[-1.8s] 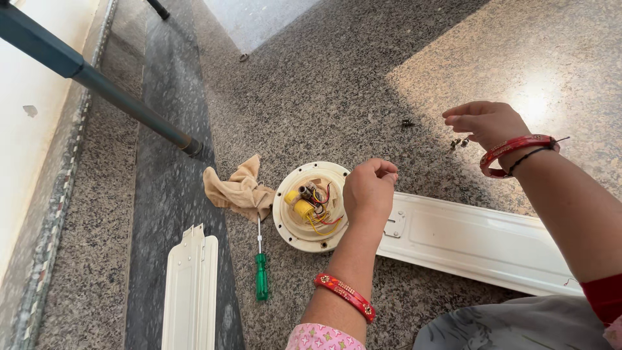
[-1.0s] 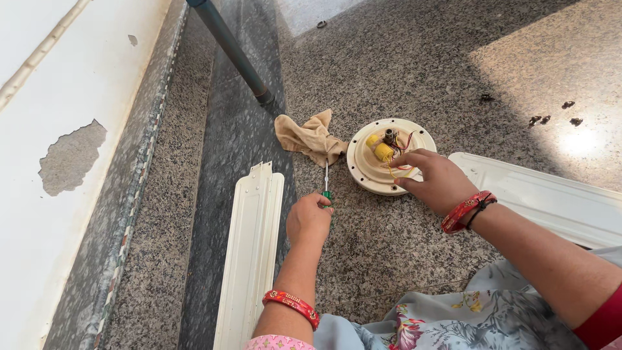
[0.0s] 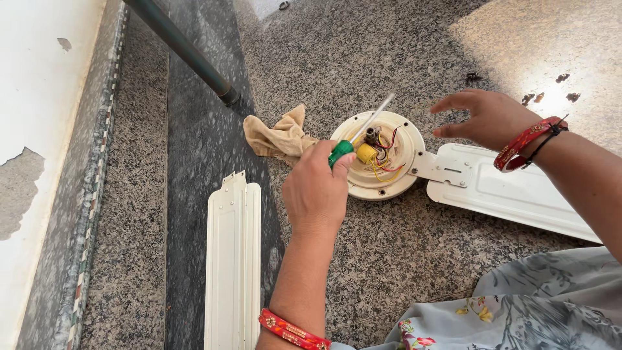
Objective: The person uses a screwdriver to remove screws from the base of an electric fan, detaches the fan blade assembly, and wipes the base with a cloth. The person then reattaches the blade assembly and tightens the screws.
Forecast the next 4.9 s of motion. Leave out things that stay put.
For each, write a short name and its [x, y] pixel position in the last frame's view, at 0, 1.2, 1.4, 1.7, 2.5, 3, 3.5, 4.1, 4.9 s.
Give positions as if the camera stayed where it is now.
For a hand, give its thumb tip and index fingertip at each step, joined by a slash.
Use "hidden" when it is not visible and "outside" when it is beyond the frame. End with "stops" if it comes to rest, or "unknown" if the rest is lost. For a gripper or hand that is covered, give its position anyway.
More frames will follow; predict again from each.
green-handled screwdriver: [350, 144] [381, 145] [398, 136] [415, 128] hidden hidden hidden hidden hidden
left hand: [347, 157]/[335, 152] [400, 156]/[405, 143] [420, 156]/[422, 149] [430, 158]/[425, 155] [448, 158]/[438, 154] [429, 156]/[421, 152] [456, 168]/[441, 164] [446, 159]/[439, 156] [420, 157]/[414, 157]
right hand: [432, 138]/[433, 113] [430, 180]/[414, 149] [428, 179]/[414, 149] [427, 170]/[423, 145] [429, 165]/[435, 158] [428, 175]/[427, 148] [427, 165]/[427, 155] [427, 169]/[432, 162] [426, 186]/[426, 152]

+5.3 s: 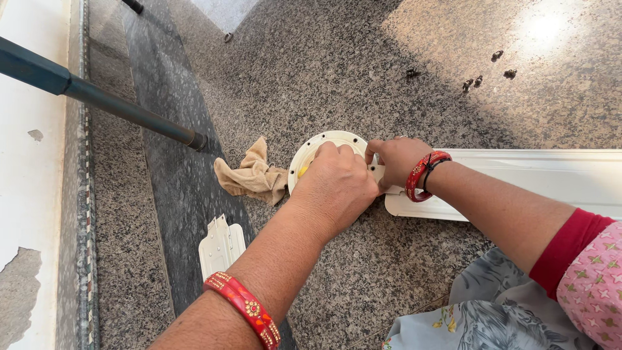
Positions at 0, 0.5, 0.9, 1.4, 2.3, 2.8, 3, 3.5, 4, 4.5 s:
left hand: [354, 188]/[347, 185] [367, 184]/[357, 185] [366, 182]/[358, 179] [357, 166]/[360, 159] [348, 165]/[351, 156] [358, 157]/[358, 150] [357, 160]/[357, 151] [353, 155]/[356, 151] [345, 152]/[342, 141] [334, 154]/[329, 142]
right hand: [381, 194]/[372, 160] [380, 197]/[373, 159] [379, 197]/[374, 159] [365, 173]/[370, 159] [356, 172]/[359, 169] [356, 164]/[364, 157] [353, 165]/[359, 162] [352, 177]/[351, 162] [346, 166]/[340, 154] [341, 177]/[326, 127]

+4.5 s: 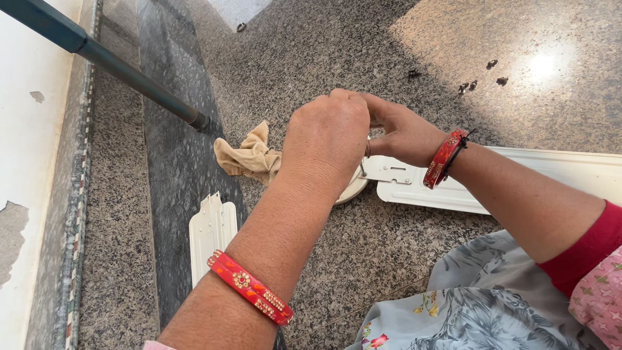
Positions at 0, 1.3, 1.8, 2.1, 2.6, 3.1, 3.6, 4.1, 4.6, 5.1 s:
green-handled screwdriver: [361, 163] [361, 163] [360, 164] [360, 163] [359, 166] [354, 162] [358, 164] [359, 155] [355, 145] [354, 138]
left hand: [350, 125]/[348, 113] [354, 139]/[356, 131] [352, 139]/[341, 128] [358, 139]/[345, 127] [346, 146]/[344, 129] [345, 145]/[351, 129] [351, 147]/[344, 136] [346, 131]/[353, 120] [348, 119]/[351, 111] [364, 116]/[347, 114]
right hand: [352, 152]/[343, 103] [354, 151]/[341, 136] [349, 158]/[336, 124] [348, 152]/[335, 132] [351, 158]/[338, 127] [351, 154]/[341, 141] [352, 162]/[340, 141] [352, 148]/[344, 134] [350, 133]/[340, 126] [352, 141]/[341, 126]

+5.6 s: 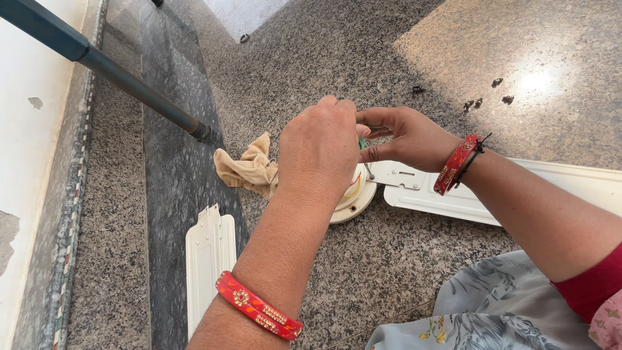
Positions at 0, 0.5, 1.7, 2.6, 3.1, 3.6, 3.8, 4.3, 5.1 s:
green-handled screwdriver: [363, 147] [366, 146] [368, 156] [372, 158] [369, 159] [368, 156] [370, 159] [369, 152] [371, 161]
left hand: [362, 125]/[347, 126] [357, 128]/[358, 120] [357, 134]/[360, 117] [360, 133]/[361, 122] [370, 126]/[359, 112] [352, 123]/[349, 116] [355, 126]/[348, 118] [356, 123]/[358, 118] [366, 127]/[373, 115]
right hand: [357, 158]/[344, 125] [360, 153]/[348, 129] [362, 148]/[350, 134] [362, 148]/[351, 133] [360, 142]/[348, 121] [359, 148]/[345, 106] [359, 149]/[346, 111] [362, 135]/[342, 119] [367, 134]/[348, 100]

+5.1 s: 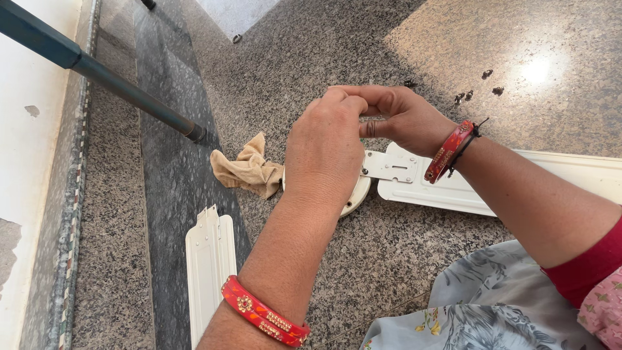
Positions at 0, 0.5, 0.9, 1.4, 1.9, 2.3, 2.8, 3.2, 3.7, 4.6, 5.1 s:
green-handled screwdriver: [360, 157] [361, 162] [362, 161] hidden hidden hidden [366, 155] [364, 156] [361, 154] [357, 156] [267, 185]
left hand: [352, 123]/[359, 111] [365, 127]/[343, 126] [356, 129]/[353, 118] [379, 125]/[368, 117] [362, 125]/[365, 119] [354, 129]/[366, 113] [353, 136]/[366, 121] [352, 132]/[364, 120] [350, 128]/[362, 119] [357, 127]/[336, 133] [260, 195]/[252, 189]
right hand: [355, 131]/[335, 97] [353, 150]/[334, 98] [354, 142]/[335, 101] [357, 151]/[347, 126] [359, 152]/[349, 140] [360, 147]/[351, 130] [397, 171]/[380, 158] [397, 175]/[375, 174] [391, 178]/[370, 175] [381, 178]/[367, 168] [320, 214]/[294, 172]

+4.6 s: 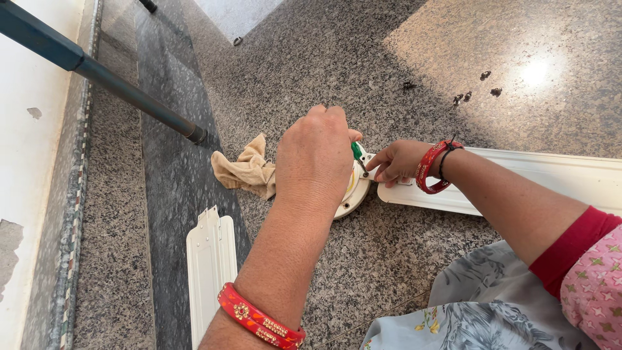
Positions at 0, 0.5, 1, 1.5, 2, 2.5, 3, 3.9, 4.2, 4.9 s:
green-handled screwdriver: [358, 156] [274, 181] [252, 245] [259, 234] stops
small dark metal screw: [365, 174] [365, 174] [365, 174] [365, 174] [363, 174] [361, 174] [359, 174] [347, 154] [348, 151] [343, 149]
left hand: [358, 128]/[337, 134] [264, 194]/[256, 188] [258, 256]/[244, 257] [275, 241]/[267, 240] [362, 174]/[366, 165] [362, 166]/[358, 167] [356, 164]/[340, 153] [346, 158]/[344, 149] [344, 155]/[344, 146] [342, 153]/[338, 147]
right hand: [380, 180]/[367, 170] [321, 213]/[296, 173] [328, 242]/[293, 211] [391, 174]/[383, 153] [387, 179]/[381, 167] [379, 178]/[376, 167] [367, 177]/[366, 170] [360, 150]/[354, 144] [362, 146]/[353, 142] [358, 140]/[352, 137]

